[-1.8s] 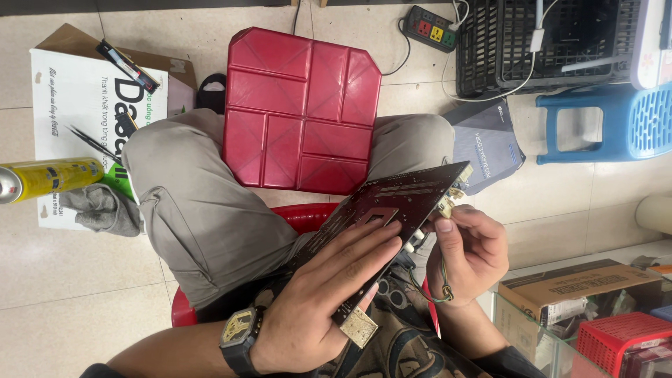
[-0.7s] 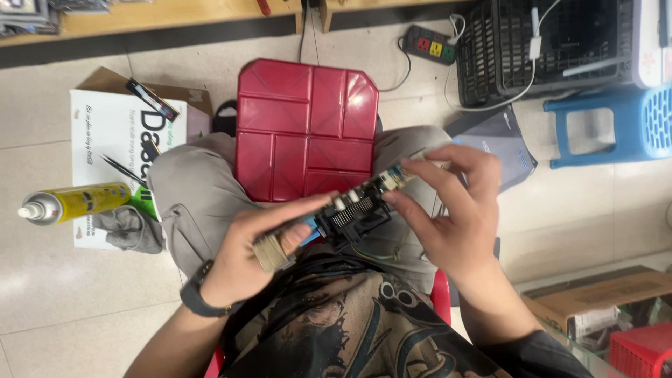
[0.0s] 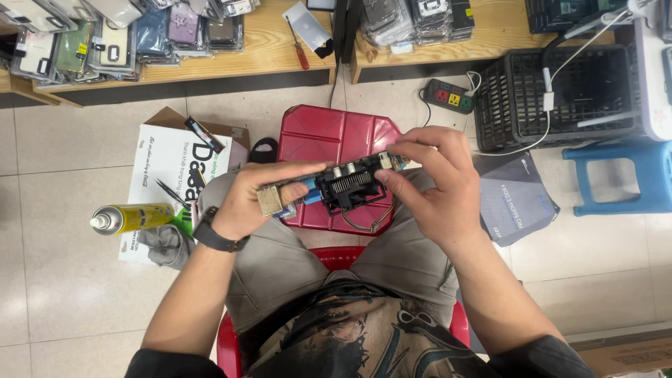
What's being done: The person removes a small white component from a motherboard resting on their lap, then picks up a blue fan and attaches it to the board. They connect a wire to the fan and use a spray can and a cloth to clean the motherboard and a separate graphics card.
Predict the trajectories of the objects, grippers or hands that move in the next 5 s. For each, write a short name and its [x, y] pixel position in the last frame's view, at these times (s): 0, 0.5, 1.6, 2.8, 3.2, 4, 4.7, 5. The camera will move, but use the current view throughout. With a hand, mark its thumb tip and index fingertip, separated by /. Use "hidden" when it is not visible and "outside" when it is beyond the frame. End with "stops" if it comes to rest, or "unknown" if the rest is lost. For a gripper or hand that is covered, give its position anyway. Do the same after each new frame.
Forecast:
motherboard with cooling fan: [338, 184] [351, 172] [356, 179] [356, 187] [354, 186] [353, 194] [354, 200] [355, 200]
left hand: [310, 196]/[323, 172] [369, 184]/[359, 146] [383, 176]/[375, 159] [385, 184]/[386, 164] [384, 182]/[388, 179] [386, 188]/[383, 189] [388, 190]/[381, 198] [387, 190]/[381, 198]
right hand: [381, 174]/[392, 155] [377, 169]/[389, 150] [393, 173]/[396, 152] [400, 182]/[402, 166] [401, 183]/[403, 181] [401, 187]/[401, 189] [399, 192]/[413, 195] [401, 192]/[411, 196]

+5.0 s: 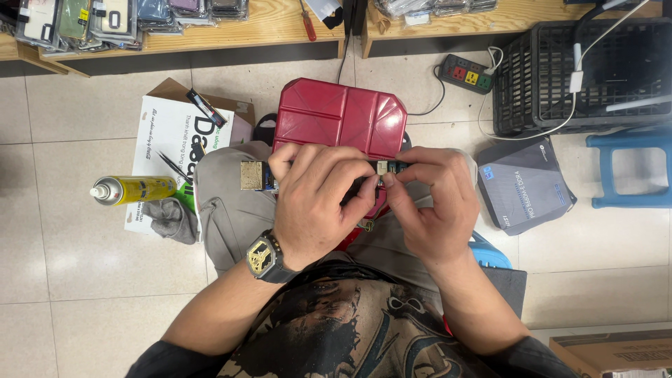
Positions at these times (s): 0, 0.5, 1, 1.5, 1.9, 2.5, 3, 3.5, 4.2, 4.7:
motherboard with cooling fan: [344, 183] [329, 182] [345, 175] [335, 152] [331, 145] [336, 149] stops
left hand: [376, 174]/[369, 182] [249, 187]/[212, 154] [282, 185]/[281, 159] [283, 104]/[285, 119] [282, 103]/[272, 112] [335, 92]/[331, 87] [314, 99]/[307, 97] [316, 98]/[316, 92] [309, 95]/[302, 95] [315, 100]/[308, 101]
right hand: [392, 177]/[403, 181] [393, 185]/[412, 175] [424, 179]/[409, 179] [373, 118]/[385, 116] [373, 119]/[384, 114] [356, 96]/[356, 89] [334, 98]/[337, 95] [347, 94]/[346, 90] [341, 94]/[340, 89] [346, 98]/[346, 96]

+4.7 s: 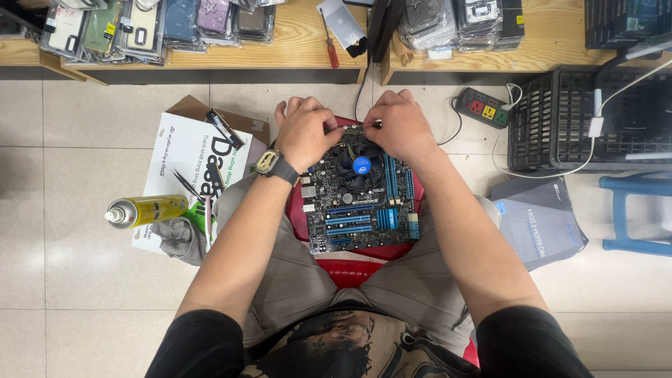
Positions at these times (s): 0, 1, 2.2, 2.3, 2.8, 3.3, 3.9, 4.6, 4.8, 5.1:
left hand: [341, 138]/[334, 139] [323, 143]/[323, 137] [330, 155]/[327, 154] [330, 156]/[328, 154] [331, 157]/[329, 153] [329, 157]/[330, 152] [329, 161]/[328, 156] [182, 219]/[178, 215] [163, 245]/[172, 250] [205, 220]/[198, 214]
right hand: [372, 137]/[372, 135] [374, 135]/[372, 134] [343, 146]/[344, 148] [343, 142]/[345, 146] [339, 145]/[344, 146] [344, 143]/[349, 148] [337, 142]/[352, 151] [453, 197]/[451, 206] [451, 251]/[456, 242] [443, 242]/[447, 244]

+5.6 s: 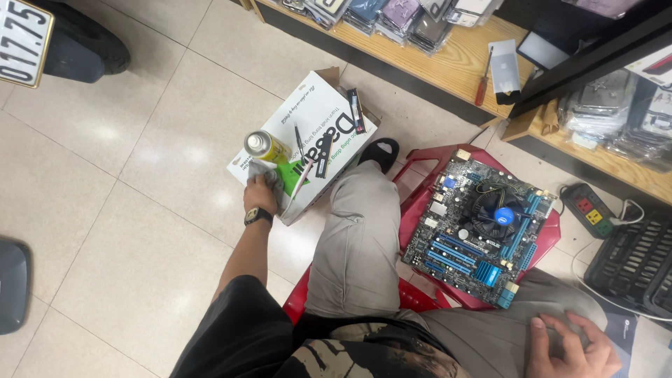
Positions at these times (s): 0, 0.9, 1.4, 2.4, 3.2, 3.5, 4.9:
yellow spray can: [268, 148] [268, 148] [268, 148] [268, 148] [355, 232] [474, 369] [478, 357]
gray cloth: [262, 175] [460, 276] [467, 298] [480, 344] outside outside outside
RAM stick: [356, 111] [356, 111] [356, 111] hidden hidden hidden [339, 158]
left hand: [272, 188]/[266, 182] [406, 297]/[415, 273] [360, 107]/[341, 87] [274, 150]/[219, 132] [370, 327]/[361, 247] outside [344, 127]/[345, 125]
right hand: [542, 321]/[549, 325] [488, 289]/[486, 277] [479, 304]/[473, 286] [513, 324]/[473, 315] outside/[571, 364] outside outside/[548, 374]

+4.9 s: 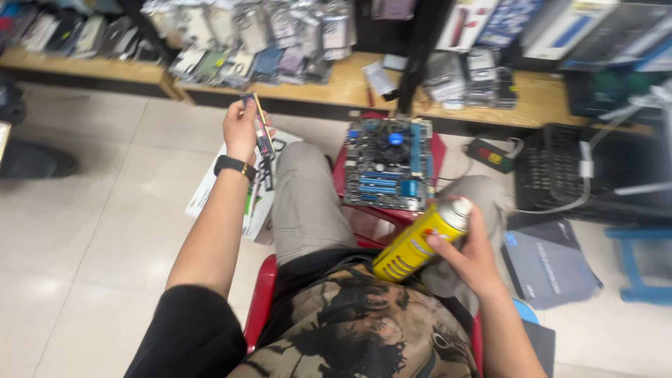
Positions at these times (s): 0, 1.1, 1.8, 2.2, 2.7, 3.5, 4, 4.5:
yellow spray can: [422, 239] [397, 207] [365, 219] [372, 223] [374, 224] [382, 229] [365, 227] [371, 226]
gray cloth: [441, 277] [441, 277] [485, 262] [465, 267] [491, 270] [442, 260] [429, 257] [434, 255]
RAM stick: [259, 124] [371, 145] stops
left hand: [256, 102]/[257, 105] [432, 231]/[420, 152] [392, 217]/[375, 176] [398, 222]/[382, 185] [404, 224]/[392, 179] [418, 235]/[416, 196] [403, 218]/[389, 167] [406, 223]/[402, 177]
right hand: [426, 243]/[449, 200] [398, 184]/[423, 160] [507, 245]/[514, 232] [466, 253]/[484, 215] [533, 218]/[503, 211] [444, 212]/[426, 190] [432, 215]/[421, 195] [435, 213]/[431, 197]

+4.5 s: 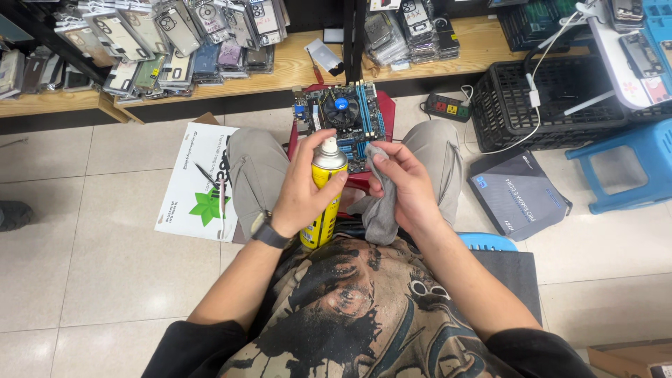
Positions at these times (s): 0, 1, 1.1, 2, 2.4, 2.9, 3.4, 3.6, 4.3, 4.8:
yellow spray can: [323, 193] [348, 138] [349, 131] [351, 126] [299, 95] [156, 123] [161, 168] [168, 168] [174, 170] [174, 170]
gray cloth: [380, 202] [393, 177] [395, 171] [390, 158] [380, 140] [380, 103] [446, 106] [443, 104] [433, 107] [421, 130]
left hand: [348, 177]/[334, 134] [378, 150]/[390, 113] [379, 143]/[392, 106] [383, 136]/[387, 96] [330, 79]/[294, 29] [165, 106]/[120, 99] [164, 156]/[126, 161] [174, 159]/[133, 159] [355, 124]/[341, 93] [320, 120]/[312, 104]
right hand: [379, 164]/[373, 151] [400, 125]/[394, 128] [405, 124]/[394, 125] [400, 110]/[386, 105] [396, 100]/[388, 97] [416, 63]/[407, 59] [492, 64]/[483, 57] [489, 64]/[480, 61] [466, 73]/[461, 72] [446, 103]/[440, 100]

